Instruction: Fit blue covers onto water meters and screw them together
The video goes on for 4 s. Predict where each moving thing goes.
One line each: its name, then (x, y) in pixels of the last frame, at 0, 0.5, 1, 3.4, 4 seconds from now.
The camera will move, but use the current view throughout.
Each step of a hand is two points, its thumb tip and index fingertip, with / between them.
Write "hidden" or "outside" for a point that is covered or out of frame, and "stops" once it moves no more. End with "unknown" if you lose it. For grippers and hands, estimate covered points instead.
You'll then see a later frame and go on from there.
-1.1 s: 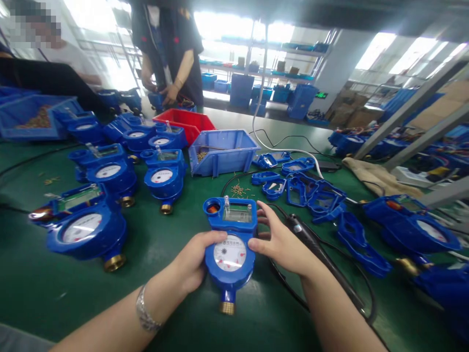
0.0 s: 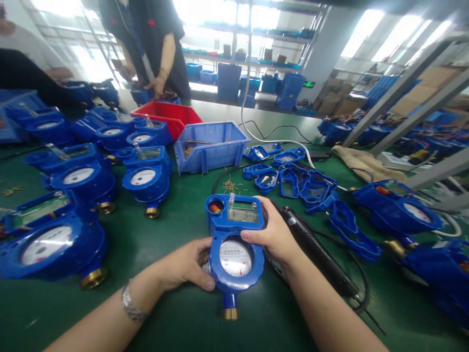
blue water meter: (234, 248) (237, 252) (235, 250) (228, 257) (230, 256)
left hand: (217, 292)/(237, 248) (227, 312)/(241, 243) (227, 309)/(240, 251) (226, 224)/(229, 217) (228, 226)/(232, 216)
right hand: (239, 234)/(248, 200) (239, 218)/(249, 202) (261, 198)/(258, 203) (251, 215)/(238, 213) (249, 207)/(234, 212)

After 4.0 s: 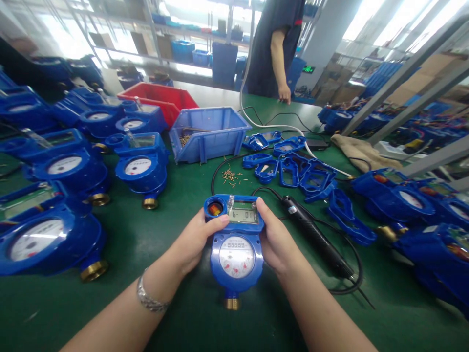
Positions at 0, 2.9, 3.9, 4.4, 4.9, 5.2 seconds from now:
blue water meter: (235, 245) (208, 262) (192, 172) (188, 175) stops
blue water meter: (437, 258) (437, 258) (437, 258) (454, 277) (433, 278) (431, 284)
left hand: (233, 216)/(235, 206) (181, 237)/(177, 213) (204, 190)/(199, 177) unknown
right hand: (253, 197)/(237, 201) (221, 207)/(220, 210) (288, 238)/(290, 213) outside (463, 272)/(452, 269) (465, 286)/(468, 281)

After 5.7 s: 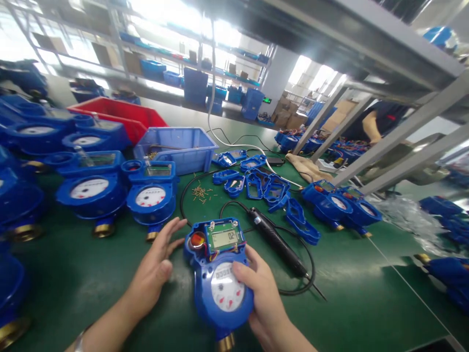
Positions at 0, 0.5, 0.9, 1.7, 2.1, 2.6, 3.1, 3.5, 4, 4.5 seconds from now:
blue water meter: (222, 277) (204, 275) (203, 275) (208, 276) stops
blue plastic cover: (234, 186) (234, 186) (234, 184) (251, 210) (260, 219) (255, 223) (258, 216) (259, 215) (252, 217) (252, 238)
left hand: (169, 254)/(177, 221) (190, 261)/(180, 224) (189, 260)/(180, 223) (196, 258)/(188, 219) (259, 254)/(237, 200) (253, 257)/(247, 209) (220, 244)/(218, 254) (255, 255)/(238, 219) (236, 257)/(254, 257) (215, 212)/(211, 203)
right hand: (233, 265)/(233, 240) (244, 203)/(249, 196) (228, 187)/(232, 187) (275, 196)/(266, 180) (284, 207)/(274, 188) (274, 207)/(262, 189) (289, 200)/(282, 183) (287, 207)/(277, 187) (281, 205)/(271, 187) (327, 249)/(296, 180)

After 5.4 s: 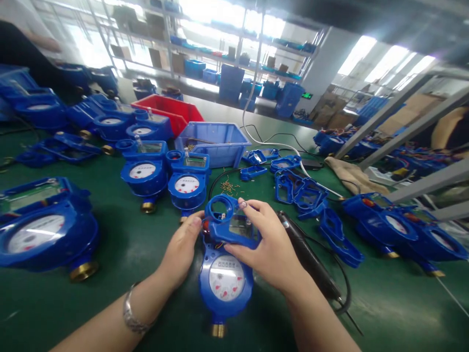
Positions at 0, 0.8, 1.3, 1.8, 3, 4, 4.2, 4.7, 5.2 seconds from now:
blue water meter: hidden (225, 268) (226, 268) (229, 268) (232, 270) (223, 262) (229, 263) (222, 262) (219, 253)
blue plastic cover: (234, 223) (226, 228) (225, 231) (229, 231) (235, 238) hidden hidden hidden hidden
right hand: (229, 241)/(237, 199) (225, 248)/(225, 211) (227, 252)/(224, 216) (247, 208)/(237, 212) (260, 214)/(249, 218) (241, 313)/(236, 295) (269, 296)/(263, 280) (225, 272)/(228, 272) (223, 260)/(211, 253)

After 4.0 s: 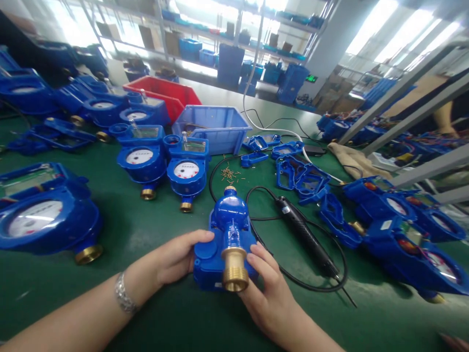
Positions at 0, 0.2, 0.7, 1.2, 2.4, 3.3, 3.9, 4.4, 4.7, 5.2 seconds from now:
blue water meter: (226, 244) (231, 245) (223, 243) (220, 235) stops
small brass screws: hidden hidden hidden hidden hidden (241, 228) (252, 233) (250, 266) hidden hidden
left hand: (219, 233)/(227, 240) (226, 238)/(232, 240) (219, 236)/(228, 235) (216, 230)/(227, 228) (210, 227)/(222, 230) (212, 229)/(223, 231) (213, 228)/(219, 232) (214, 228)/(222, 231) stops
right hand: (244, 289)/(239, 273) (272, 274)/(266, 259) (228, 252)/(231, 253) (225, 242)/(214, 236) (229, 184)/(231, 181) (248, 231)/(245, 233) (252, 238)/(248, 237) (252, 266)/(251, 270) (257, 250)/(250, 250) (240, 177)/(244, 174)

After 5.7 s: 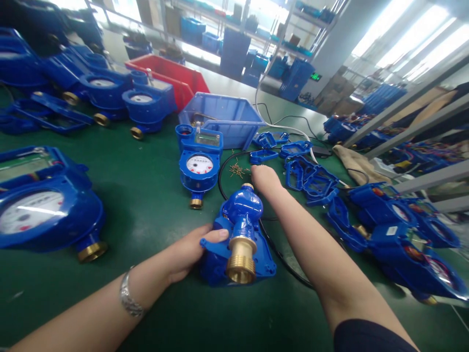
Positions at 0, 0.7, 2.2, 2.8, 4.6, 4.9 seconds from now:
blue water meter: (238, 238) (233, 241) (240, 238) (241, 239) (242, 244) (244, 247)
black electric screwdriver: (325, 228) (325, 228) (427, 217) (377, 176) (431, 249) (403, 245)
left hand: (231, 230)/(238, 230) (232, 231)/(239, 239) (233, 232)/(237, 232) (233, 235)/(241, 235) (236, 242)/(237, 234) (237, 246)/(236, 232)
right hand: (247, 174)/(251, 171) (244, 288)/(233, 293) (390, 222)/(422, 202) (330, 184)/(347, 163) (369, 251)/(388, 215) (340, 250)/(354, 226)

